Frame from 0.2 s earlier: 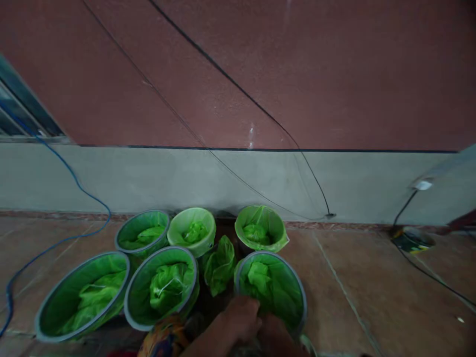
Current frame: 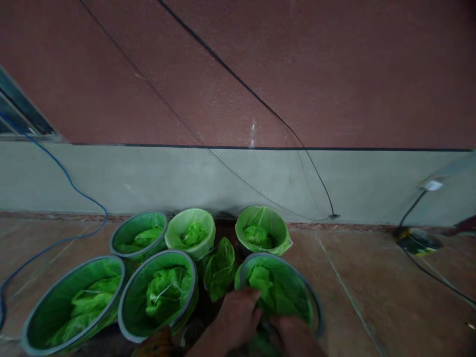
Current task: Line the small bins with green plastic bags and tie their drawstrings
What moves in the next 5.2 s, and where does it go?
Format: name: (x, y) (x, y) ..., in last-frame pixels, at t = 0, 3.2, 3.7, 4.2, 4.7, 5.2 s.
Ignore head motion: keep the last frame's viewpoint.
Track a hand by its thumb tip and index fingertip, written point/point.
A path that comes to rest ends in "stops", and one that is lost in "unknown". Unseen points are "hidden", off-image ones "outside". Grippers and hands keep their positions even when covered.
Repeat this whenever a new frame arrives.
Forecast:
grey bin rim ring: (279, 302) (270, 229) stops
left hand: (258, 313)/(262, 302) (236, 274)/(240, 265) (236, 275)/(238, 273) (229, 279)/(227, 281) (230, 269)/(234, 273) (243, 248)/(248, 253)

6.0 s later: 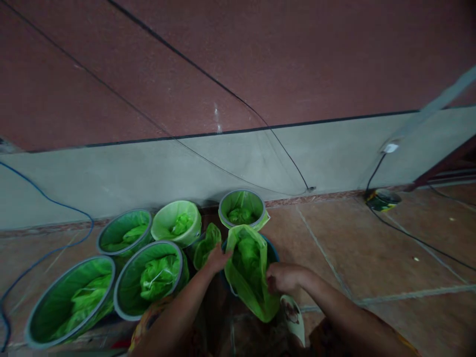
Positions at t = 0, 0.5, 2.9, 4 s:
green plastic bag with white drawstring: (251, 270) (254, 271) (254, 266) (239, 265)
left hand: (231, 250)/(226, 244) (230, 268)/(227, 269) (228, 248)/(230, 253) (238, 221)/(247, 233)
right hand: (273, 294)/(277, 295) (264, 248)/(270, 253) (277, 257)/(281, 261) (240, 224)/(242, 241)

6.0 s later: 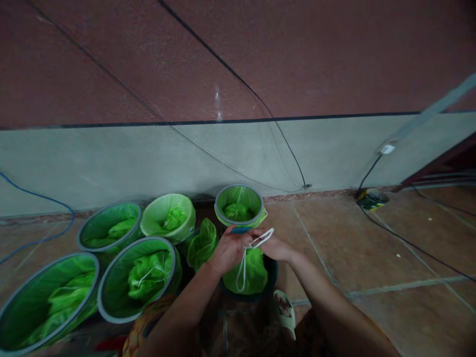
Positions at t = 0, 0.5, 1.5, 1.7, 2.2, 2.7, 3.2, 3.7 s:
left hand: (247, 244)/(252, 250) (250, 242)/(251, 243) (237, 240)/(240, 245) (237, 238)/(237, 246) (242, 229)/(241, 237) (249, 237)/(251, 238) (246, 235)/(244, 237) (242, 238)/(246, 236)
right hand: (248, 247)/(246, 247) (249, 247)/(247, 244) (259, 228)/(256, 231) (253, 227)/(249, 229) (250, 236)/(244, 234) (255, 215)/(246, 211) (249, 237)/(246, 241) (251, 237)/(245, 238)

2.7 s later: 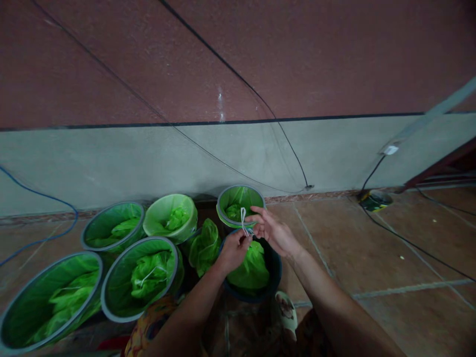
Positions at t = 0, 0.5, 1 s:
right hand: (258, 216)/(249, 212) (252, 238)/(249, 241) (254, 238)/(248, 239)

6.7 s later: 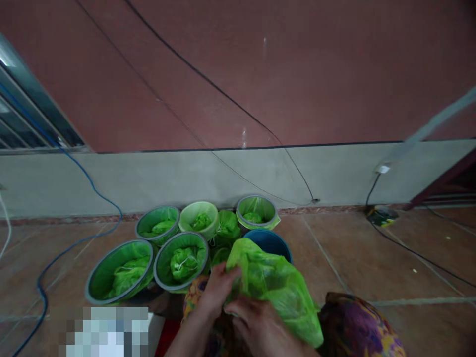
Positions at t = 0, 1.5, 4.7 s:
green plastic bag: (275, 288) (269, 327) outside
left hand: (241, 265)/(243, 266) (210, 280)/(214, 266) (184, 344)/(202, 313)
right hand: (238, 329)/(225, 325) (334, 325)/(315, 295) unknown

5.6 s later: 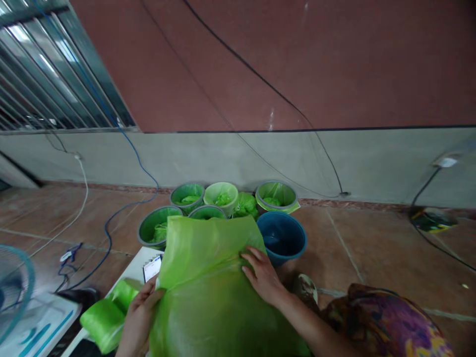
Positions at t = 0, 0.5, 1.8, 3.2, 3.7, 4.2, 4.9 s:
green plastic bag: (219, 290) (218, 291) (315, 252) (235, 289) (238, 288) (239, 293) hidden
left hand: (169, 291)/(166, 273) (166, 299)/(159, 293) (223, 231)/(224, 209) (179, 259)/(173, 267) (203, 267)/(203, 271) (205, 289)/(210, 285) unknown
right hand: (245, 269)/(240, 258) (253, 263)/(251, 258) (414, 252)/(412, 225) (293, 248)/(290, 252) (270, 257)/(265, 261) (276, 289)/(269, 291) unknown

